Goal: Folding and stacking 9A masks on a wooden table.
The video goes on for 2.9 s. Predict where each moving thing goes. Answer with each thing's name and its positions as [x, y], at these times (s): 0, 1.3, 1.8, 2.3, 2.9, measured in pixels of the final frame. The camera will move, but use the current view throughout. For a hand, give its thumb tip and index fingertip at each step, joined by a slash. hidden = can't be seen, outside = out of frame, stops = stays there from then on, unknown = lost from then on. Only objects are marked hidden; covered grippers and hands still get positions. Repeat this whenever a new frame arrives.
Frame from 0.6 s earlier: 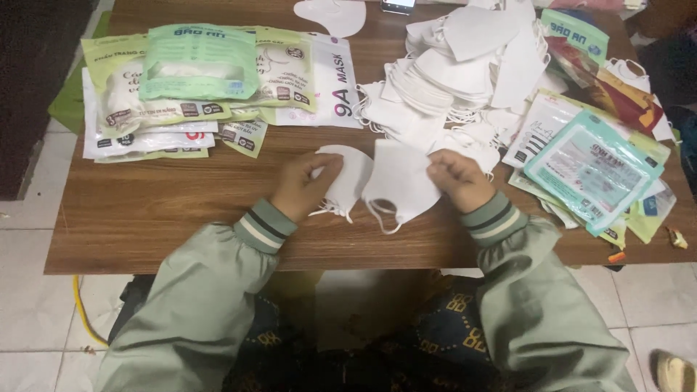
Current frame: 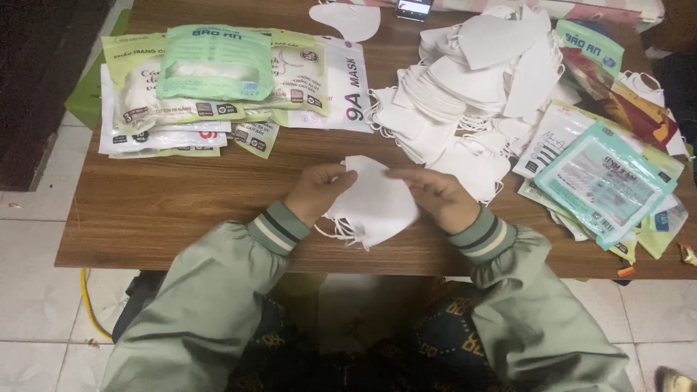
stack of folded white masks: [346, 216] [353, 193] stops
white folded mask: [376, 200] [363, 184] stops
white folded mask: [470, 168] [460, 167] [460, 166] [456, 166] [461, 154]
left hand: [356, 174]/[362, 177] [347, 165]/[351, 164] stops
right hand: [410, 184]/[387, 169] [456, 200]/[460, 176] [470, 189]/[464, 174] [465, 172]/[462, 155] [452, 148]/[451, 139]

